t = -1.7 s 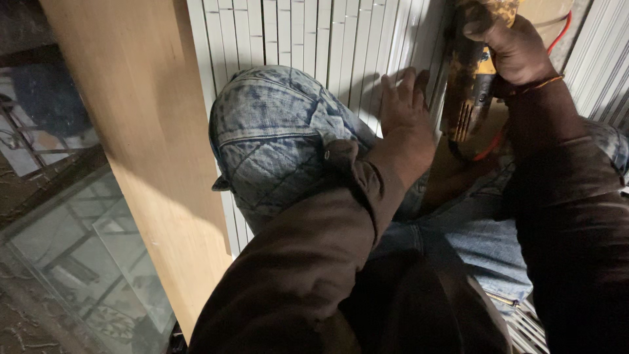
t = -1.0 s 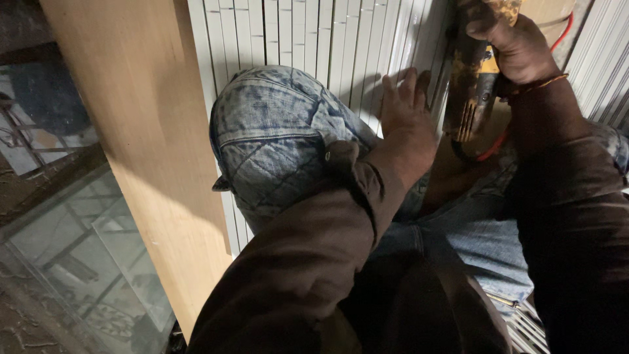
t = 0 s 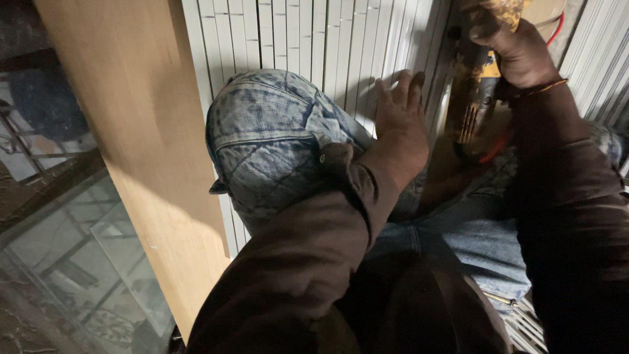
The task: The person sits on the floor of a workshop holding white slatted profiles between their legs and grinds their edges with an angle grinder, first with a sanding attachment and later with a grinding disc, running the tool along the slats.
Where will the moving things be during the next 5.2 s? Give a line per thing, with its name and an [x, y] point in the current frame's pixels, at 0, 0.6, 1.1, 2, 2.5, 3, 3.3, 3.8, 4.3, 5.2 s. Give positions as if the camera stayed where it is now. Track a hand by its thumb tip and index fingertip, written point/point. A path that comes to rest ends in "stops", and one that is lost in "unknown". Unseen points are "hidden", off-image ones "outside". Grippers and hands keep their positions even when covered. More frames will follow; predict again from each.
yellow corded angle grinder: [480, 55] [477, 55] [477, 54] [477, 54] [483, 54] [465, 55] stops
left hand: [409, 149]/[420, 106] [402, 156]/[421, 106] [405, 160]/[420, 108] [406, 160]/[420, 109] [407, 139]/[415, 91] [398, 147]/[411, 98] [393, 156]/[412, 103] [400, 150]/[412, 95] [415, 134]/[410, 94] [398, 150]/[413, 96]
right hand: [481, 33]/[472, 23] [479, 35]/[472, 28] [477, 30]/[473, 31] [478, 30]/[474, 32] [485, 30]/[479, 26] [464, 36]/[457, 23] [463, 35]/[457, 29] [456, 34]/[450, 18] [460, 30]/[456, 21] [463, 33]/[456, 24]

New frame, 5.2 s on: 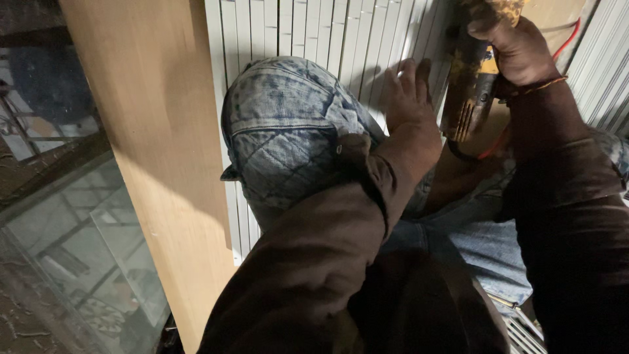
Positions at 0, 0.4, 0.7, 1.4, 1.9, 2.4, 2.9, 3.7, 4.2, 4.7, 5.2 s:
left hand: [406, 149]/[423, 96] [408, 151]/[423, 102] [418, 144]/[426, 95] [405, 156]/[424, 100] [410, 141]/[423, 98] [419, 142]/[426, 95] [422, 146]/[426, 95] [423, 144]/[428, 93] [428, 138]/[426, 91] [415, 146]/[427, 94] [422, 148]/[429, 94]
right hand: [479, 34]/[472, 25] [480, 28]/[472, 17] [481, 30]/[476, 29] [478, 33]/[471, 22] [484, 27]/[477, 21] [487, 39]/[484, 42] [485, 37]/[480, 30] [490, 35]/[483, 25] [491, 31]/[482, 33] [489, 31]/[483, 25] [487, 30]/[479, 29]

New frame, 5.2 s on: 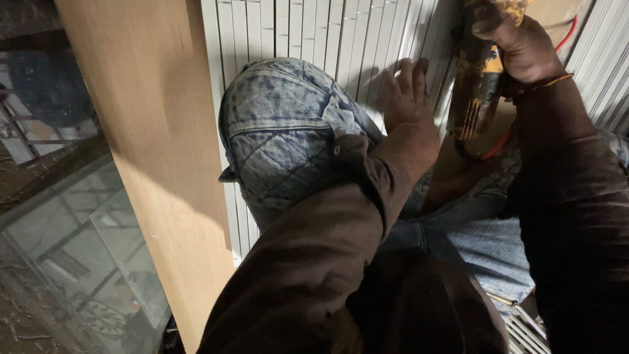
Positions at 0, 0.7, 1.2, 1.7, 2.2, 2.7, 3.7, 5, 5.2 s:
yellow corded angle grinder: [482, 52] [481, 52] [470, 54] [464, 54] [464, 55] [464, 54] [467, 51] [466, 52] [477, 51]
left hand: [421, 147]/[427, 93] [421, 136]/[425, 90] [423, 133]/[417, 80] [412, 141]/[415, 90] [415, 138]/[415, 88] [413, 128]/[416, 80] [395, 145]/[419, 88] [401, 138]/[420, 80] [420, 129]/[422, 83]
right hand: [483, 29]/[475, 28] [484, 29]/[477, 26] [472, 33]/[465, 17] [465, 34]/[458, 24] [465, 33]/[459, 23] [464, 31]/[459, 26] [470, 28]/[465, 24] [468, 33]/[464, 20] [483, 27]/[473, 20]

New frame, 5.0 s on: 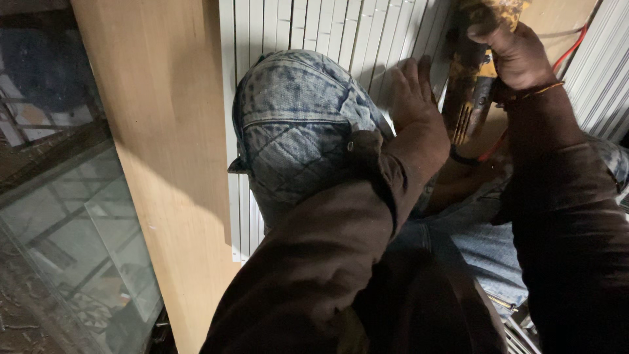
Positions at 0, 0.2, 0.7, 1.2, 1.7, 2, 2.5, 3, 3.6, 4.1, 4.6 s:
yellow corded angle grinder: [475, 57] [486, 57] [483, 61] [483, 60] [482, 59] [481, 59] [481, 58] [481, 56] [480, 57] [505, 61] [507, 73]
left hand: [405, 139]/[427, 82] [424, 131]/[428, 86] [425, 145]/[431, 90] [425, 148]/[430, 88] [417, 146]/[429, 85] [417, 147]/[427, 90] [418, 142]/[427, 86] [414, 145]/[426, 88] [424, 137]/[427, 85] [438, 114]/[430, 79] [499, 135]/[449, 85]
right hand: [478, 38]/[474, 24] [493, 33]/[483, 25] [487, 41]/[481, 26] [490, 39]/[485, 35] [485, 41]/[479, 29] [488, 34]/[482, 30] [489, 37]/[481, 31] [482, 38]/[476, 34] [486, 33]/[479, 30] [518, 36]/[501, 12] [513, 72]/[490, 56]

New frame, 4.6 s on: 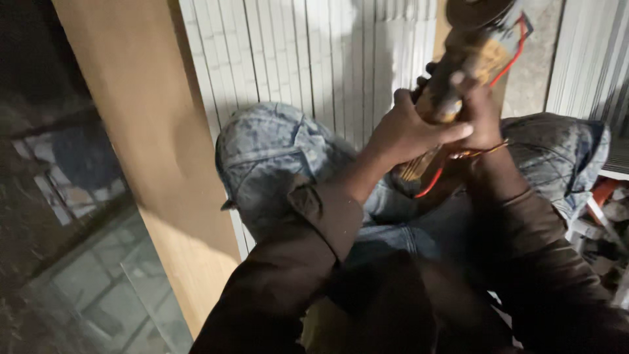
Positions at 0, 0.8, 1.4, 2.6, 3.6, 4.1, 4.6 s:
yellow corded angle grinder: [457, 79] [400, 35] [421, 62] [422, 73] [423, 64] [424, 63] [427, 60]
left hand: [464, 133]/[413, 99] [415, 101]/[410, 71] [432, 121]/[428, 102] [443, 115]/[429, 103] [453, 120]/[400, 97] [458, 118]/[400, 97] [460, 118]/[402, 96]
right hand: [460, 78]/[441, 68] [572, 170]/[585, 162] [571, 165]/[586, 157] [413, 67]/[401, 62] [412, 62]/[400, 57] [412, 64]/[403, 61] [418, 61]/[405, 55]

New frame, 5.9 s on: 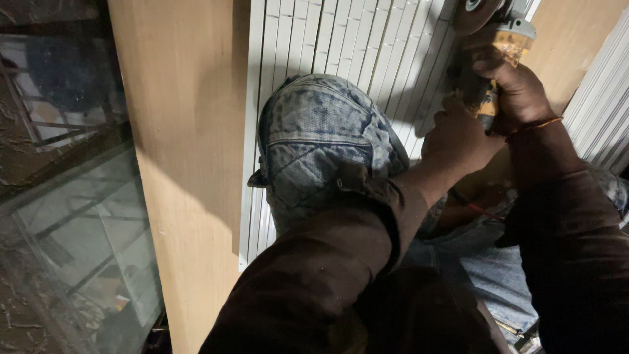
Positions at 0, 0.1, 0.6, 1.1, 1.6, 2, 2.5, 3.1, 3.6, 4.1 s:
right hand: [486, 68]/[470, 56] [485, 68]/[469, 54] [484, 66]/[467, 53] [483, 68]/[467, 56] [481, 70]/[466, 60] [492, 71]/[478, 61] stops

